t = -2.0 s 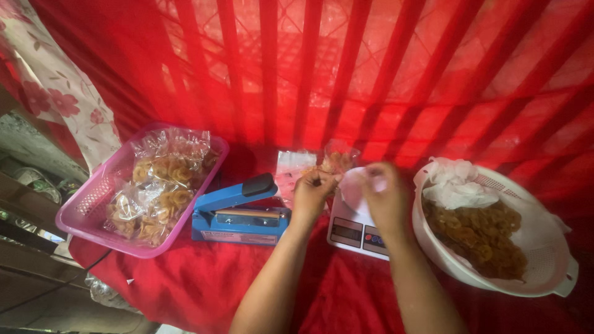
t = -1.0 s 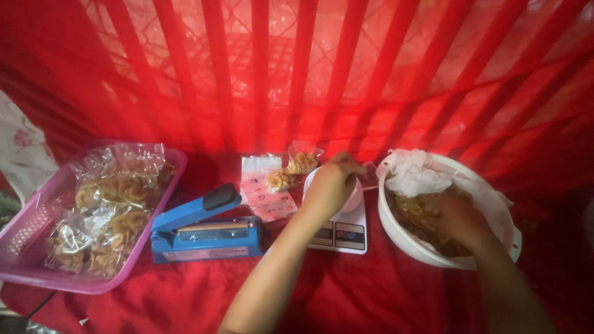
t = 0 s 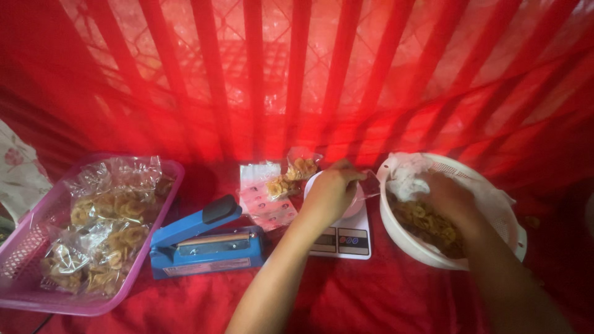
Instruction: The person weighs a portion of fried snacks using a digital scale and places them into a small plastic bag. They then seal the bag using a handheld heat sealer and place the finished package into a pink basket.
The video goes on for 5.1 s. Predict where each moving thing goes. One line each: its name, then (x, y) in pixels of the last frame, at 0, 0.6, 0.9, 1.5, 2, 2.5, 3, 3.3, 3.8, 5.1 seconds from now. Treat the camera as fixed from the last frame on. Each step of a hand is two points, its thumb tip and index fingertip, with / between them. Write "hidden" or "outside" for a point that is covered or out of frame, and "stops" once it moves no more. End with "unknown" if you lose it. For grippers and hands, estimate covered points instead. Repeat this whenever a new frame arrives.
crumpled white paper towel: (408, 179) (417, 202) (429, 201) (455, 227) (450, 190) (433, 192) (412, 212) (441, 205) (449, 241) (436, 207)
white colander of fried snacks: (449, 212) (449, 212) (451, 215) (452, 215) (452, 217) (446, 224) stops
left hand: (355, 181)/(365, 177) (378, 223)/(396, 211) (375, 225)/(397, 216) (376, 224)/(397, 217) (380, 232)/(399, 217) (375, 226)/(401, 221) (377, 224)/(394, 221) stops
right hand: (418, 192)/(422, 173) (429, 196)/(426, 180) (429, 207)/(425, 202) (458, 218)/(451, 205) (457, 188)/(453, 174) (436, 200)/(430, 185) (421, 221)/(414, 205) (445, 208)/(440, 194) (434, 231)/(426, 217) (433, 230)/(424, 216)

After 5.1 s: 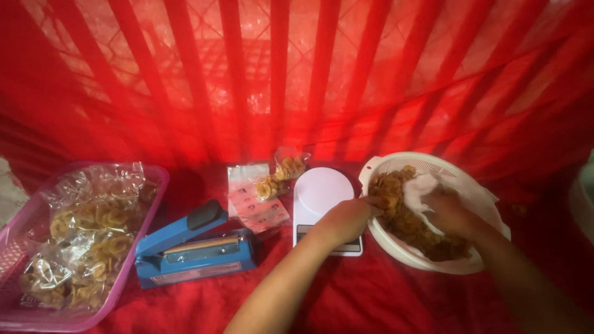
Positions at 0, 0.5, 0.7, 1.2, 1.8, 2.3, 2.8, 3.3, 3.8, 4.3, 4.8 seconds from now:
crumpled white paper towel: (421, 197) (422, 205) (406, 208) (418, 196) (420, 212) (425, 220) (418, 213) (425, 204) (452, 217) (421, 222) (411, 179)
left hand: (364, 218)/(380, 214) (366, 217)/(382, 213) (366, 219)/(382, 213) (366, 222)/(384, 210) (364, 215)/(380, 212) (364, 219)/(381, 213) (366, 218)/(382, 214) (378, 241)/(387, 245) (369, 249)/(402, 243) (371, 245)/(393, 243) (371, 245)/(400, 244)
right hand: (422, 217)/(413, 204) (432, 218)/(425, 205) (419, 231)/(410, 215) (435, 220)/(428, 216) (431, 214)/(427, 210) (434, 225)/(430, 220) (428, 208)/(423, 201) (438, 200)/(432, 191) (467, 215)/(462, 206) (423, 211)/(416, 200) (426, 192)/(420, 179)

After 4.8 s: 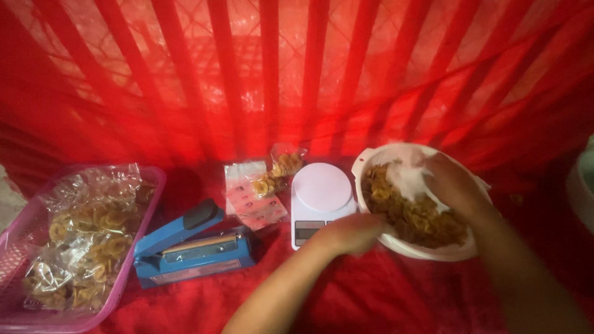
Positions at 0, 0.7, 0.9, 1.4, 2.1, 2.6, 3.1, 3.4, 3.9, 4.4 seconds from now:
crumpled white paper towel: (410, 174) (418, 200) (390, 200) (435, 215) (402, 166) (415, 230) (440, 210) (411, 191) (427, 198) (417, 185)
left hand: (371, 240)/(400, 240) (366, 240)/(379, 240) (377, 232)/(394, 231) (378, 243)/(388, 235) (366, 236)/(378, 234) (368, 234)/(379, 233) (363, 237)/(384, 232) (377, 245)/(395, 241) (374, 254)/(412, 244) (376, 253)/(406, 244)
right hand: (425, 188)/(419, 174) (424, 209)/(415, 195) (402, 189)/(394, 173) (429, 217)/(417, 200) (418, 177)/(410, 163) (433, 228)/(424, 219) (448, 231)/(442, 225) (424, 202)/(418, 193) (432, 197)/(429, 181) (421, 183)/(415, 167)

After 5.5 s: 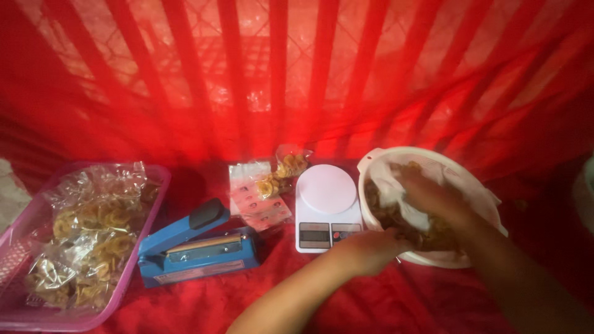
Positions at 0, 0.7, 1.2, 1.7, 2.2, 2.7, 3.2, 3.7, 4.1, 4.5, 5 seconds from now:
crumpled white paper towel: (397, 193) (436, 189) (415, 234) (423, 236) (429, 240) (417, 206) (422, 192) (429, 179) (430, 196) (408, 195) (406, 187)
right hand: (403, 189)/(393, 172) (442, 188)/(433, 170) (425, 235)/(409, 213) (431, 233)/(414, 212) (433, 233)/(421, 212) (423, 212)/(418, 190) (425, 192)/(422, 171) (430, 180)/(427, 162) (437, 217)/(429, 203) (414, 203)/(405, 190) (422, 191)/(409, 180)

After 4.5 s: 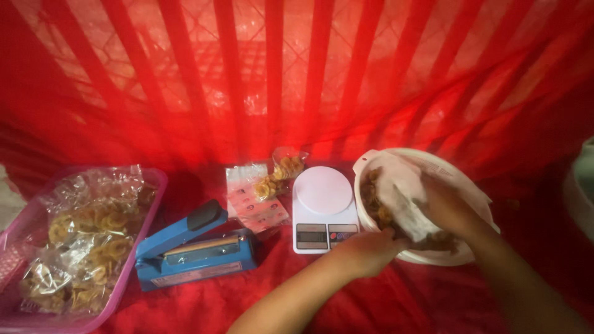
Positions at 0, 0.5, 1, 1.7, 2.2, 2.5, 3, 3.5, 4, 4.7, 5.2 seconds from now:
crumpled white paper towel: (404, 196) (402, 187) (440, 181) (419, 188) (402, 182) (426, 197) (423, 191) (404, 180) (423, 175) (415, 184) (423, 183)
left hand: (386, 255)/(409, 245) (379, 255)/(416, 244) (382, 257)/(406, 248) (383, 257)/(407, 246) (390, 254)/(398, 247) (387, 253)/(400, 245) (388, 255)/(394, 250) (389, 255)/(397, 249) (388, 255)/(397, 248) (387, 253)/(393, 246) (388, 253)/(392, 245)
right hand: (409, 203)/(400, 190) (418, 192)/(404, 181) (454, 206)/(446, 199) (436, 196)/(422, 187) (416, 205)/(403, 199) (444, 208)/(432, 204) (432, 202)/(419, 194) (420, 193)/(406, 185) (432, 192)/(418, 183) (424, 196)/(408, 189) (428, 192)/(412, 185)

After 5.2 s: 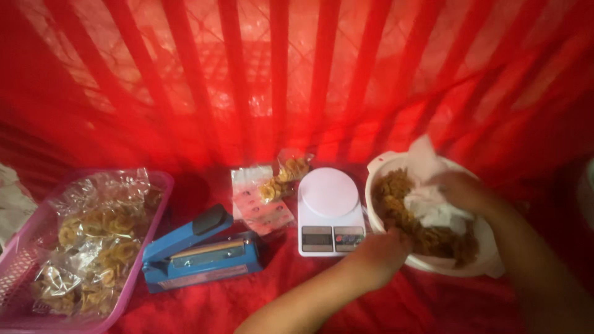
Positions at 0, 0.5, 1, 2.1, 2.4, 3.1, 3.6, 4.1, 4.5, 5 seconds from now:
small clear plastic bag: hidden (357, 242) (360, 243) (361, 243) (362, 243) (362, 245) hidden hidden hidden (322, 188)
crumpled white paper towel: (431, 186) (419, 202) (445, 181) (431, 183) (425, 189) (442, 208) (412, 200) (400, 194) (423, 196) (413, 195)
left hand: (394, 257)/(399, 249) (398, 258)/(402, 244) (400, 263)/(402, 246) (403, 257)/(402, 244) (405, 259)/(404, 247) (405, 261)/(405, 248) (395, 250)/(401, 240) (367, 236)/(377, 232) (359, 242)/(370, 236) (344, 218)/(359, 180)
right hand: (436, 195)/(419, 187) (429, 217)/(409, 210) (448, 184)/(437, 172) (435, 186)/(423, 167) (439, 196)/(423, 177) (453, 203)/(438, 181) (428, 208)/(412, 189) (410, 203)/(400, 184) (434, 204)/(427, 185) (432, 198)/(421, 185)

